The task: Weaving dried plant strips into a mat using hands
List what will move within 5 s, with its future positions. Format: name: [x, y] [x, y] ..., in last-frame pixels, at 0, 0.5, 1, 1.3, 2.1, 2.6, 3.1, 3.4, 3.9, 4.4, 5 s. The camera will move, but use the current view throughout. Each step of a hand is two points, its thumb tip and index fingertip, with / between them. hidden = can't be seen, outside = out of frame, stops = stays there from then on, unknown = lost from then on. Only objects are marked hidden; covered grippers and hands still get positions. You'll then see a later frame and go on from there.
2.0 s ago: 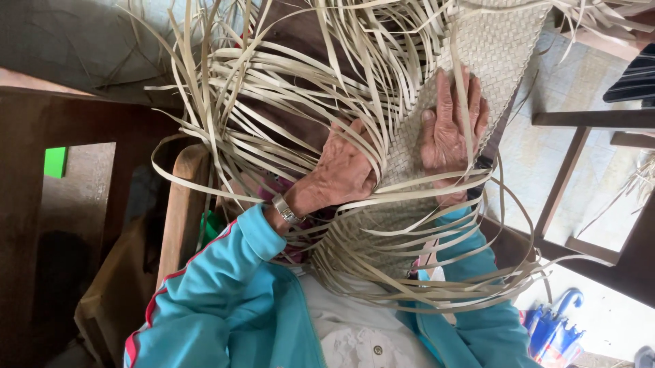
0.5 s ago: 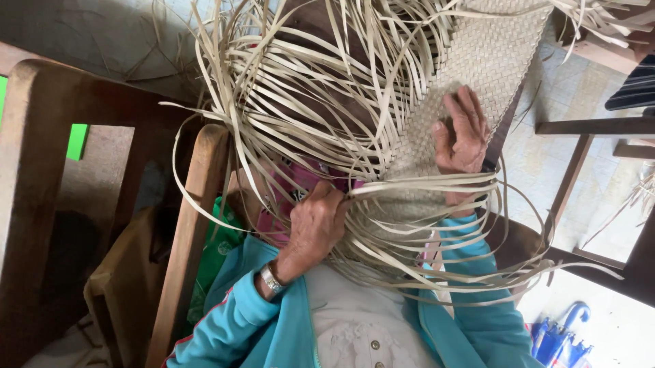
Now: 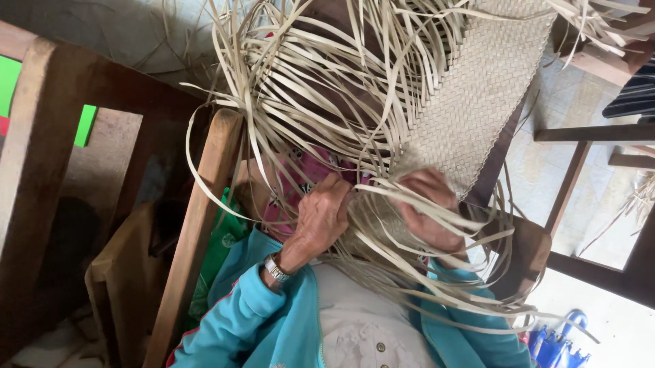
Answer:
left hand: [345, 196]/[346, 199] [340, 206]/[346, 200] [351, 198]/[358, 200] [355, 200]/[358, 200] [354, 200]/[359, 199] [353, 203]/[357, 194] [353, 202]/[353, 199] [353, 194]/[359, 195] [357, 196]/[361, 193] [359, 205]/[359, 197] [362, 203]/[366, 193]
right hand: [395, 196]/[392, 189] [358, 202]/[354, 194] [369, 215]/[362, 214] [375, 213]/[366, 203] [370, 211]/[363, 200] [359, 198]/[359, 198] [366, 185]/[360, 177] [369, 209]/[367, 206] [382, 203]/[373, 197] [372, 194]/[366, 192] [370, 192]/[367, 182]

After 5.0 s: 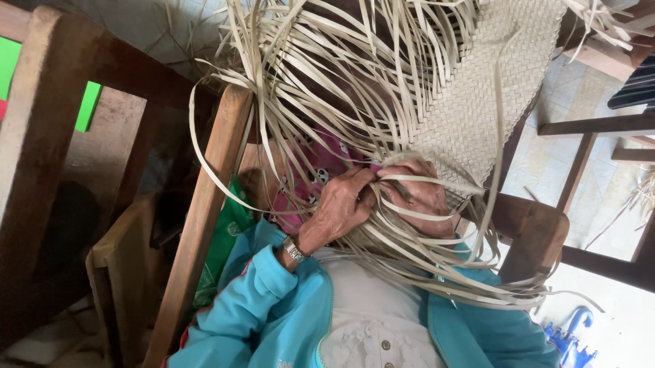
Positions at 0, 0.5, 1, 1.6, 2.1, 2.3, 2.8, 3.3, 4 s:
left hand: [371, 194]/[376, 184] [370, 191]/[373, 188] [371, 193]/[373, 190] [377, 201]/[379, 190] [368, 196]/[377, 191] [369, 191]/[382, 185] [373, 195]/[384, 183] [386, 199]/[392, 183] [378, 194]/[385, 186]
right hand: [381, 183]/[378, 172] [389, 216]/[386, 198] [382, 193]/[383, 186] [386, 178]/[381, 176] [391, 178]/[386, 172] [388, 198]/[393, 188] [390, 195]/[393, 182] [395, 178]/[396, 174] [394, 168]/[398, 168]

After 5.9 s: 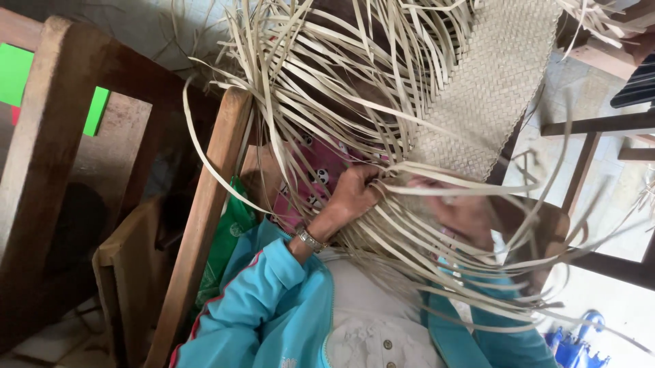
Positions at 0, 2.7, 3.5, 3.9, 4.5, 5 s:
left hand: [387, 190]/[394, 181] [360, 180]/[352, 162] [253, 170]/[247, 155] [264, 162]/[217, 152] [353, 199]/[346, 180] [362, 188]/[353, 185]
right hand: [420, 188]/[418, 179] [491, 212]/[475, 228] [411, 210]/[423, 219] [438, 145]/[444, 120] [416, 123]/[446, 92] [413, 122]/[445, 90]

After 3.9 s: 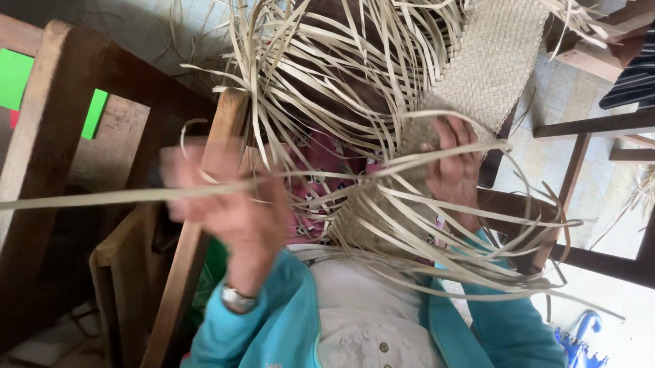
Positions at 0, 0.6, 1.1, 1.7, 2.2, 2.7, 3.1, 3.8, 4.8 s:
woven straw mat with loose strips: [431, 135] [432, 138] [436, 145] [431, 145] [434, 146] stops
left hand: [261, 157]/[214, 145] [348, 193]/[340, 174] [357, 186]/[349, 183] [343, 193]/[343, 196] [342, 182]/[331, 189] [346, 194]/[347, 187] [339, 205]/[333, 203] [355, 185]/[352, 189] [356, 184]/[362, 184]
right hand: [430, 142]/[435, 118] [409, 121]/[437, 91] [406, 121]/[436, 89] [408, 122]/[439, 88] [407, 122]/[440, 89] [409, 122]/[438, 88] [408, 123]/[438, 89] [411, 124]/[438, 91] [408, 193]/[405, 180]

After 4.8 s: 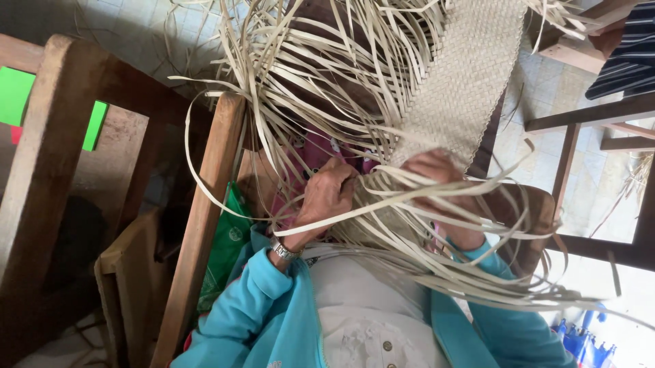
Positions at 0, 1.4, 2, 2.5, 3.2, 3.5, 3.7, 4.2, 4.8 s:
left hand: [349, 179]/[355, 179] [361, 180]/[360, 185] [365, 184]/[363, 183] [362, 185]/[365, 175] [368, 178]/[364, 179] [369, 185]/[364, 181] [370, 192]/[366, 181] [369, 178]/[372, 177] [374, 175]/[373, 176]
right hand: [400, 185]/[397, 173] [373, 200]/[376, 195] [371, 174]/[368, 184] [375, 182]/[369, 174] [379, 200]/[380, 192] [381, 179]/[379, 183] [378, 173]/[374, 173] [385, 183]/[380, 176] [382, 195]/[381, 191]

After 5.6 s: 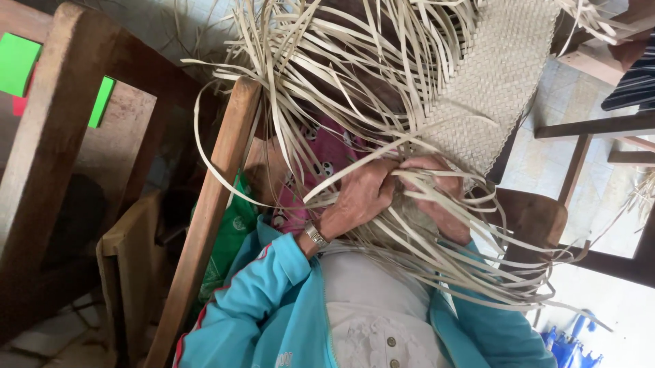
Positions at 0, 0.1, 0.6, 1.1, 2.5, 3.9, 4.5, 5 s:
left hand: [394, 178]/[399, 172] [393, 174]/[396, 169] [391, 181]/[393, 174] [391, 191]/[390, 175] [394, 175]/[396, 170] [401, 173]/[402, 177] [414, 175]/[389, 176] [385, 187]/[384, 182]
right hand: [405, 180]/[404, 172] [406, 181]/[408, 178] [408, 189]/[405, 188] [405, 169]/[402, 172] [458, 226]/[411, 210] [396, 181]/[402, 164] [480, 253]/[484, 223] [511, 239]/[483, 230]

